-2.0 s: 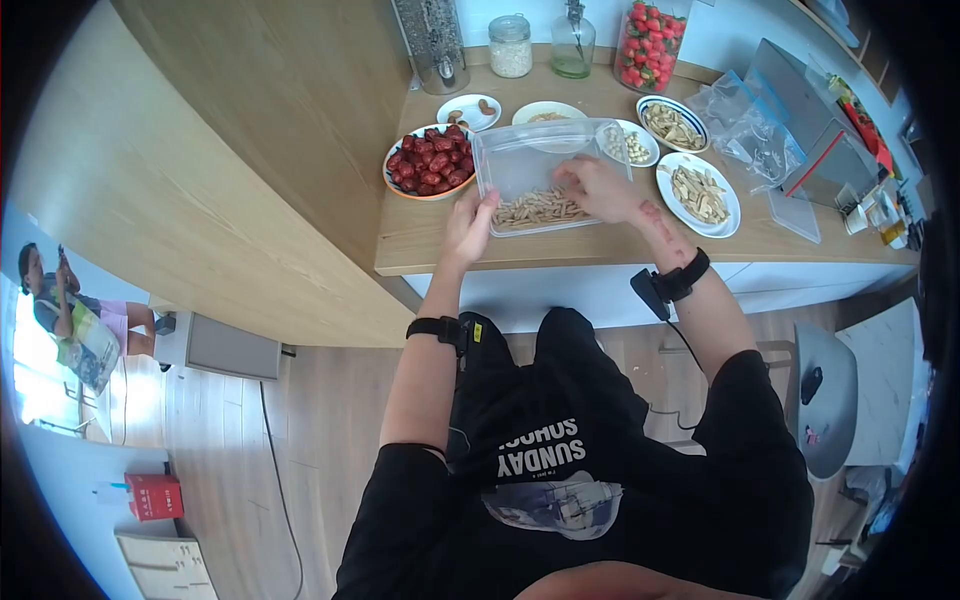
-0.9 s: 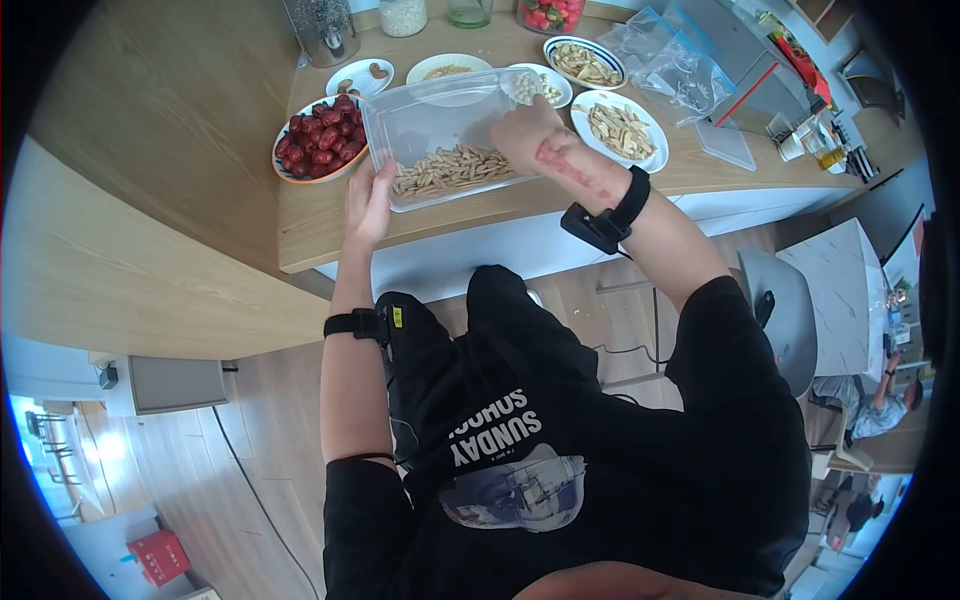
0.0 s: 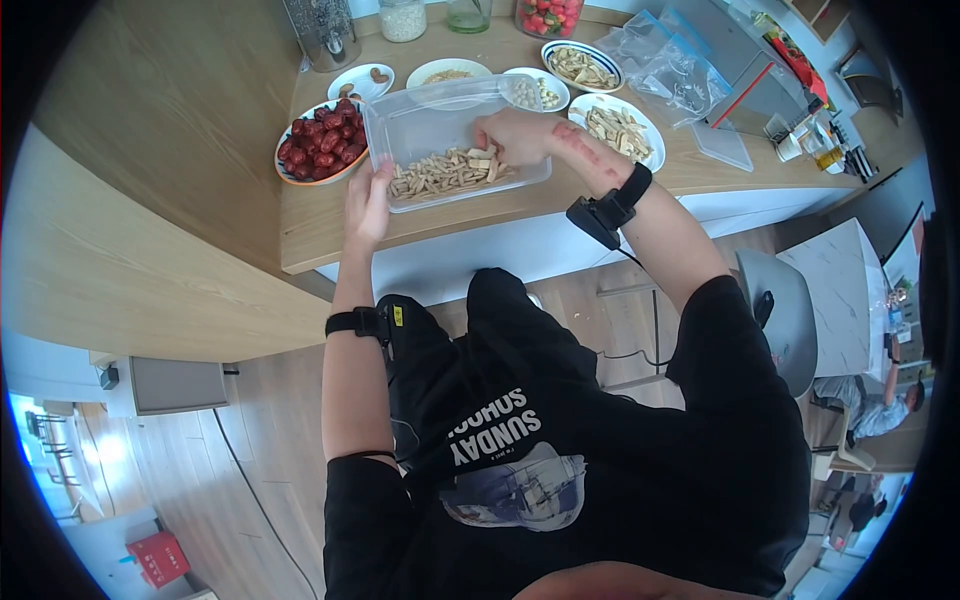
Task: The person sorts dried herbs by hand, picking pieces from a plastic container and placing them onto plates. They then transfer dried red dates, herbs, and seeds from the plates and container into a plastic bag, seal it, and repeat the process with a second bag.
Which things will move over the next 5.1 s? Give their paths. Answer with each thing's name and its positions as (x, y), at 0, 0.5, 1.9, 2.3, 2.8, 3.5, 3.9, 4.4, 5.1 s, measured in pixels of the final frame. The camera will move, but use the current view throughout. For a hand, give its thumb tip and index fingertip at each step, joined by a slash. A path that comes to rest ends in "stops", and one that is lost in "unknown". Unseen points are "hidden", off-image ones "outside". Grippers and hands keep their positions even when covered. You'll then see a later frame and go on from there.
bunch of pale dried herb slices: hidden hidden hidden hidden hidden (473, 137) (586, 80) (619, 112) hidden
right hand: (506, 159)/(489, 147) (479, 128)/(464, 118) (502, 157)/(497, 146) (512, 166)/(501, 158) (512, 162)/(500, 157) (474, 137)/(469, 147) (589, 61)/(577, 64) (615, 99)/(613, 103) (540, 138)/(535, 145)

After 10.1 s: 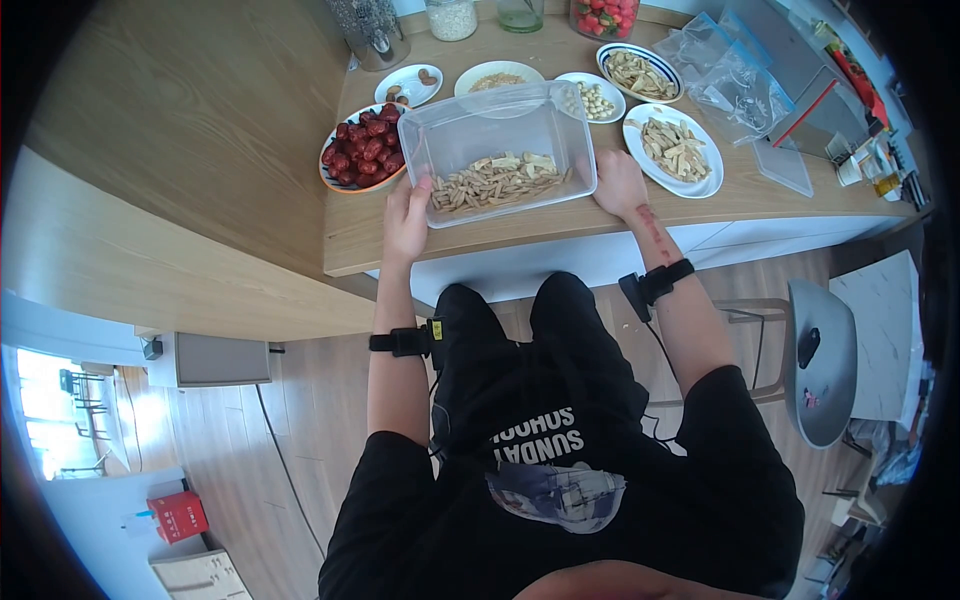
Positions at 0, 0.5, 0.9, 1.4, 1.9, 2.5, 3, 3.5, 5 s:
bunch of small dried herb slices: hidden hidden hidden hidden hidden hidden (521, 136) (514, 158) (650, 78)
right hand: (581, 163)/(587, 165) (583, 165)/(584, 162) (584, 164)/(584, 162) (584, 165)/(584, 161) (607, 132)/(606, 135) (538, 175)/(533, 160) (523, 147)/(516, 139) (510, 170)/(503, 151) (656, 63)/(650, 62)

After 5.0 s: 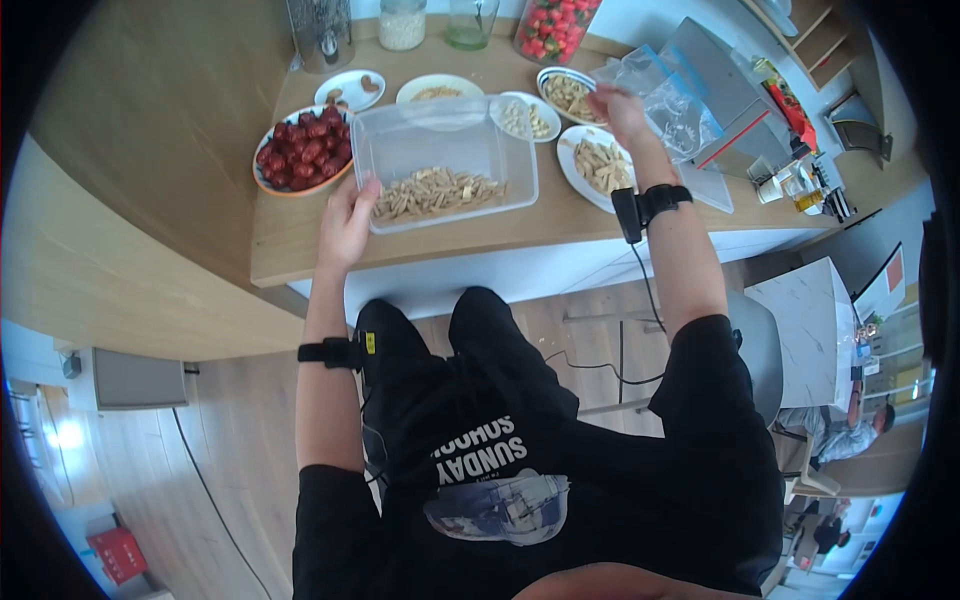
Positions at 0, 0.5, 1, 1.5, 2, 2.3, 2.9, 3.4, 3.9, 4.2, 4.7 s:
bunch of small dried herb slices: hidden hidden (430, 163) (445, 140) (443, 144) (494, 111) (592, 106) hidden hidden hidden hidden
right hand: (598, 88)/(591, 87) (473, 194)/(464, 181) (431, 170)/(430, 166) (440, 148)/(435, 150) (450, 135)/(434, 144) (510, 112)/(493, 112) (602, 90)/(595, 90) (445, 188)/(440, 176) (457, 169)/(448, 159) (448, 193)/(446, 182) (468, 174)/(455, 171)

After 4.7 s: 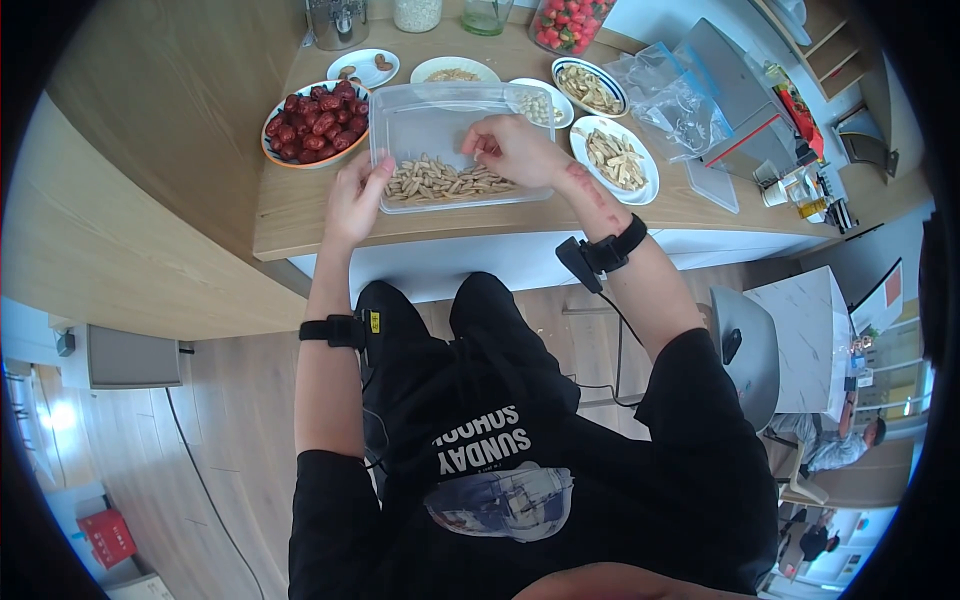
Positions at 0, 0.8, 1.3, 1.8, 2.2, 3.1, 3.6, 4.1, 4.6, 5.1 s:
bunch of pale dried herb slices: hidden (461, 189) (468, 187) (471, 164) (471, 148) (592, 104) (641, 142) (598, 129) (576, 144) (578, 75)
right hand: (482, 153)/(470, 150) (465, 190)/(456, 189) (459, 213)/(452, 200) (474, 161)/(468, 162) (476, 137)/(465, 143) (595, 105)/(587, 102) (647, 130)/(640, 133) (604, 130)/(594, 115) (577, 148)/(572, 144) (586, 86)/(582, 71)

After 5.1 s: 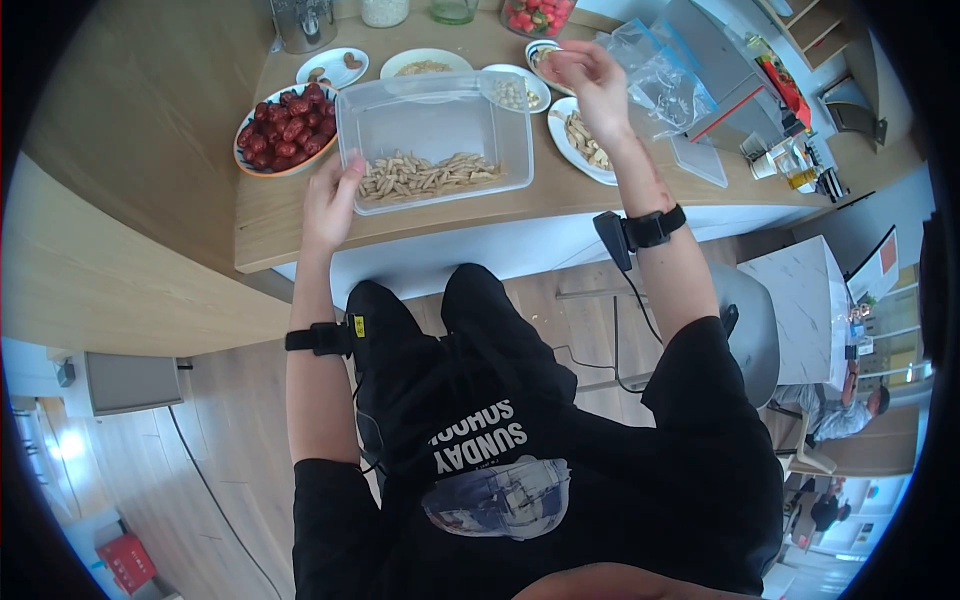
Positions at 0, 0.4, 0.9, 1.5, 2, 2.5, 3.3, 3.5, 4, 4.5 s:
bunch of long dried herb slices: hidden hidden hidden (458, 166) (438, 160) (446, 154) (587, 79) (614, 114) (589, 123) (555, 131)
right hand: (559, 67)/(554, 52) (486, 177)/(484, 171) (465, 179)/(455, 168) (464, 179)/(461, 172) (457, 158)/(455, 155) (455, 155)/(449, 151) (583, 89)/(587, 82) (607, 115)/(610, 109) (590, 121)/(581, 113) (555, 122)/(549, 120)

